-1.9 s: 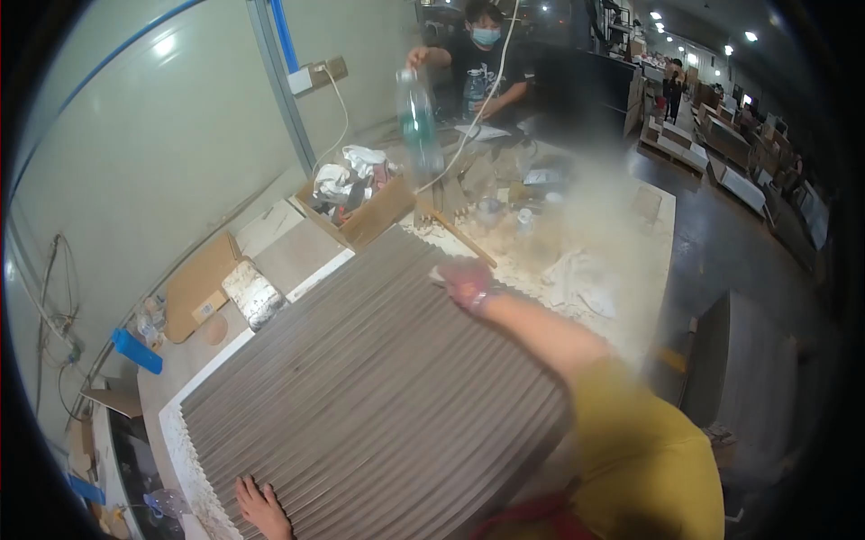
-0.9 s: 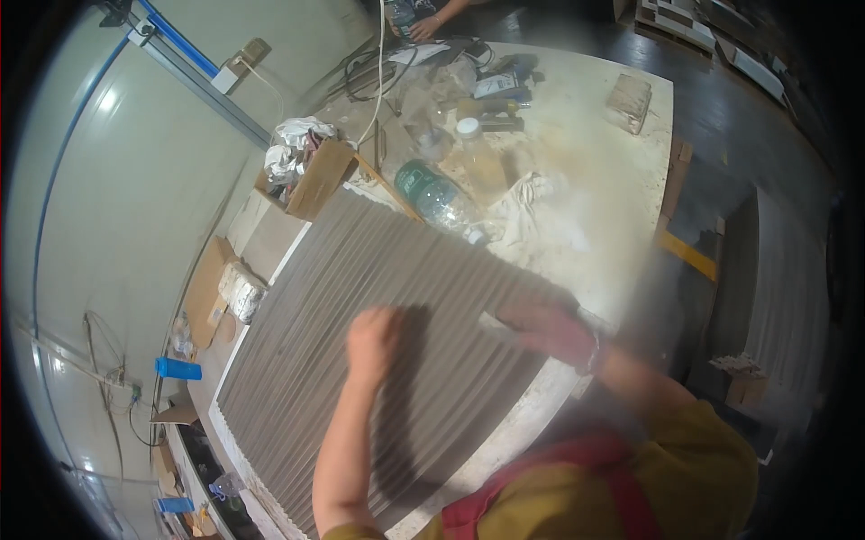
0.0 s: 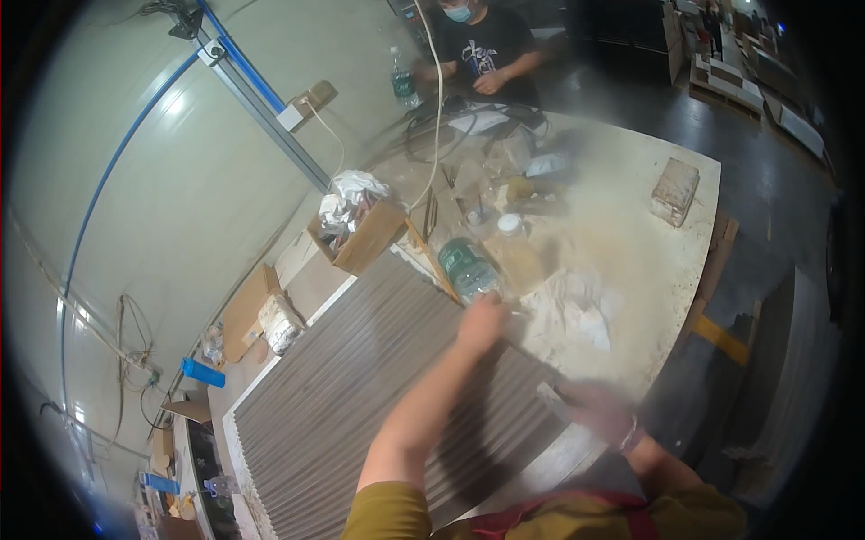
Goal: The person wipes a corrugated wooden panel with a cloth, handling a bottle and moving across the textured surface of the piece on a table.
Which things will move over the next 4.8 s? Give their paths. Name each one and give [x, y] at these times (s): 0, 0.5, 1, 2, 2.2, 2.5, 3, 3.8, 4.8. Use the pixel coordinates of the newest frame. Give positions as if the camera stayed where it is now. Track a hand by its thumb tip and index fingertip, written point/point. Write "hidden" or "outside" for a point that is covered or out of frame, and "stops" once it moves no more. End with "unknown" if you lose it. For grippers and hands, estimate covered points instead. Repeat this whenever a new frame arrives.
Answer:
large clear water bottle with green label: [469, 271] [428, 249] [347, 229] hidden hidden outside [175, 517] [196, 431] [192, 436]
small white-grey sanding sponge: [554, 401] [553, 412] [545, 418] [353, 514] [335, 528] [311, 529] outside outside [333, 539]
left hand: [506, 320]/[504, 314] [341, 200]/[351, 207] [251, 200]/[261, 195] unknown
right hand: [564, 414]/[561, 387] [564, 425]/[557, 395] [557, 433]/[550, 403] [359, 530]/[352, 503] [337, 538]/[332, 517] [314, 539]/[311, 517] outside/[325, 531] outside/[320, 538] outside/[341, 526]

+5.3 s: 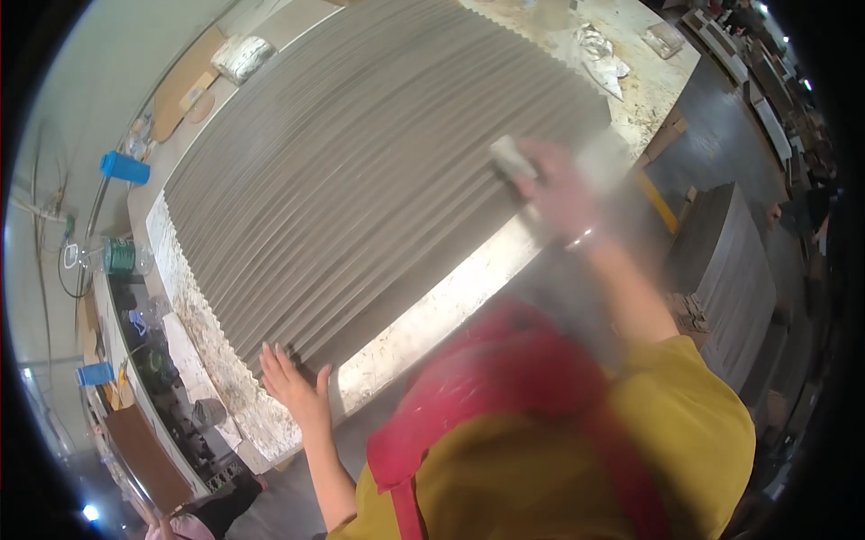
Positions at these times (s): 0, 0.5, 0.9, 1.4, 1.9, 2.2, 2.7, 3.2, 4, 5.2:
small white-grey sanding sponge: [514, 162] [550, 133] [454, 156] [554, 69] [429, 192] [343, 288] [371, 209] [407, 123] [334, 156] [377, 151]
left hand: [323, 371]/[277, 349] [336, 363]/[282, 335] [335, 365]/[278, 339] [340, 359]/[284, 336] [346, 354]/[289, 329] [335, 362]/[276, 342] [315, 380]/[266, 375] [319, 393]/[266, 377] [320, 394]/[267, 373] [324, 381]/[280, 373]
right hand: [517, 176]/[519, 149] [562, 154]/[558, 132] [473, 174]/[466, 152] [561, 83]/[554, 62] [439, 191]/[417, 177] [385, 295]/[358, 280] [395, 222]/[375, 203] [407, 153]/[401, 126] [352, 176]/[336, 152] [393, 160]/[377, 131]

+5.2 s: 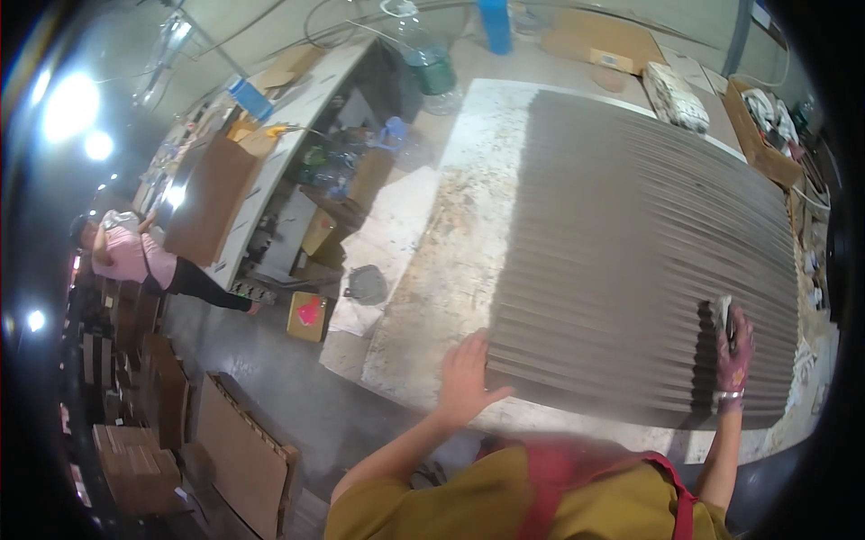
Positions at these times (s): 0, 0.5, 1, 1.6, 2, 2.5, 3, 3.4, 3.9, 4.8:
small white-grey sanding sponge: [724, 317] [704, 334] [662, 315] [662, 247] [641, 237] [705, 232] [684, 221] [645, 213] [557, 289] [635, 329]
right hand: [725, 335]/[737, 309] [700, 353]/[713, 326] [662, 339]/[676, 311] [664, 268]/[661, 254] [647, 259]/[644, 240] [699, 244]/[698, 227] [696, 237]/[698, 217] [641, 232]/[635, 215] [571, 320]/[568, 301] [640, 358]/[645, 332]

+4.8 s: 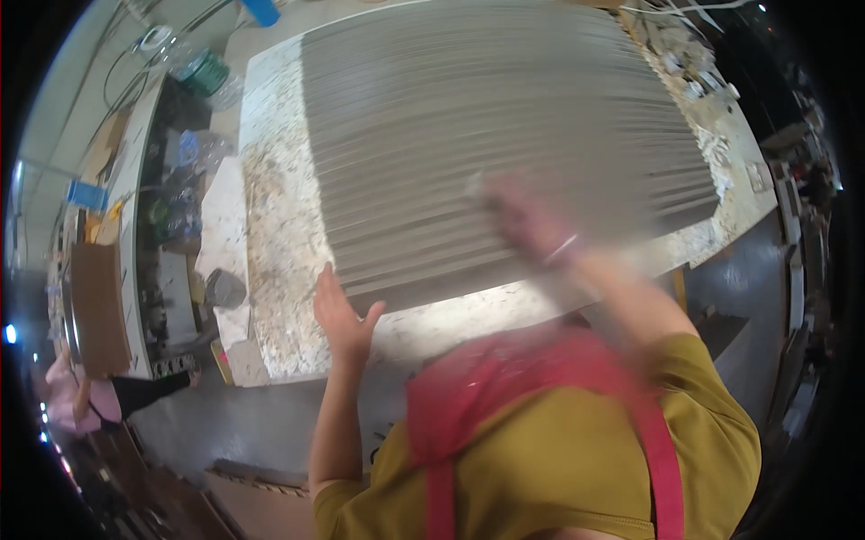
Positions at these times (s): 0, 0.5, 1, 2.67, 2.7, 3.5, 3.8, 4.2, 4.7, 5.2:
small white-grey sanding sponge: [478, 188] [369, 277] [370, 213] [426, 200] [432, 204] [415, 209] [411, 207] [416, 202] [416, 207] [343, 274]
left hand: [382, 304]/[333, 272] [391, 304]/[342, 272] [391, 303]/[343, 271] [393, 294]/[348, 268] [390, 298]/[346, 273] [221, 92]/[196, 78] [289, 200]/[300, 174] [314, 274]/[309, 260] [379, 307]/[344, 281] [388, 302]/[347, 279]
right hand: [502, 212]/[491, 185] [399, 289]/[378, 276] [408, 230]/[378, 211] [447, 220]/[431, 191] [444, 222]/[428, 196] [440, 229]/[425, 202] [437, 227]/[423, 199] [443, 221]/[424, 194] [438, 226]/[422, 195] [381, 279]/[358, 257]

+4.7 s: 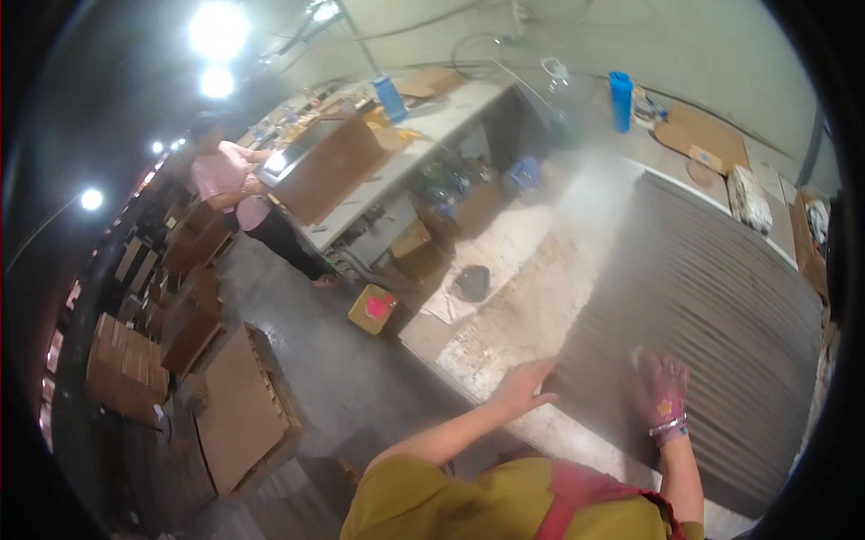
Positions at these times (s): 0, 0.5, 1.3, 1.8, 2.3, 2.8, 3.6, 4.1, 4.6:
small white-grey sanding sponge: [639, 360] [571, 357] [625, 325] [611, 346] [672, 334] [665, 372] [666, 378] stops
left hand: [555, 396]/[552, 360] [561, 399]/[555, 361] [555, 399]/[556, 360] [557, 391]/[555, 348] [559, 394]/[559, 349] [563, 390]/[563, 347] [650, 380]/[664, 364] [648, 383]/[666, 370] [657, 322]/[654, 319]
right hand: [639, 383]/[649, 356] [588, 382]/[590, 357] [632, 348]/[631, 328] [621, 371]/[618, 346] [681, 358]/[688, 333] [667, 396]/[679, 370] [710, 453]/[728, 437] [733, 444]/[753, 433] [734, 447]/[752, 437]

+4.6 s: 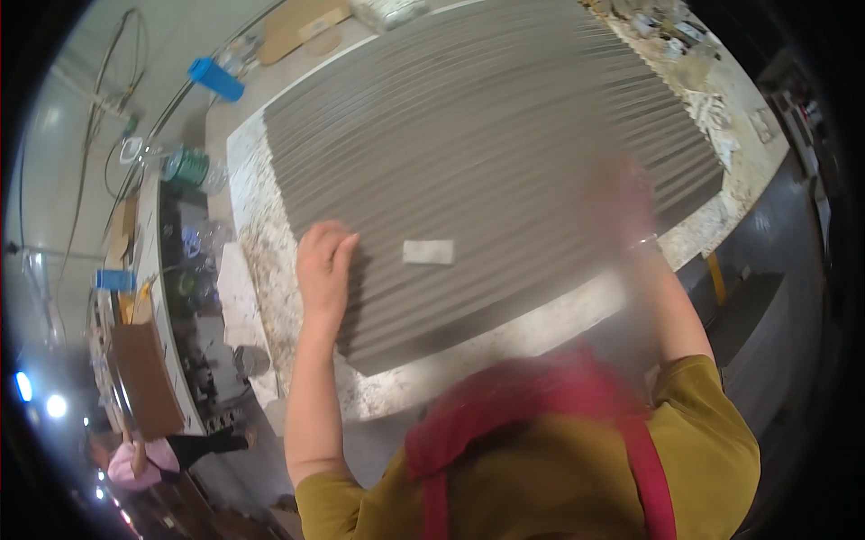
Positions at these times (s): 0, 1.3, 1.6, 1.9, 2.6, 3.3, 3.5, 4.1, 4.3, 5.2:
small white-grey sanding sponge: [428, 251] [289, 298] [283, 286] [290, 264] [351, 212] [282, 252] [461, 162] [488, 146] [466, 163] [344, 203]
left hand: [349, 241]/[345, 241] [299, 306]/[281, 294] [294, 291]/[278, 286] [302, 271]/[286, 263] [350, 229]/[333, 221] [291, 258]/[276, 248] [464, 181]/[450, 161] [490, 164]/[476, 143] [467, 179]/[457, 161] [351, 210]/[335, 201]
right hand: [597, 187]/[605, 159] [600, 176]/[605, 153] [601, 177]/[605, 154] [605, 180]/[608, 157] [603, 180]/[606, 157] [601, 184]/[605, 160] [598, 184]/[602, 158] [591, 188]/[597, 163] [599, 187]/[603, 162] [549, 101]/[545, 75]

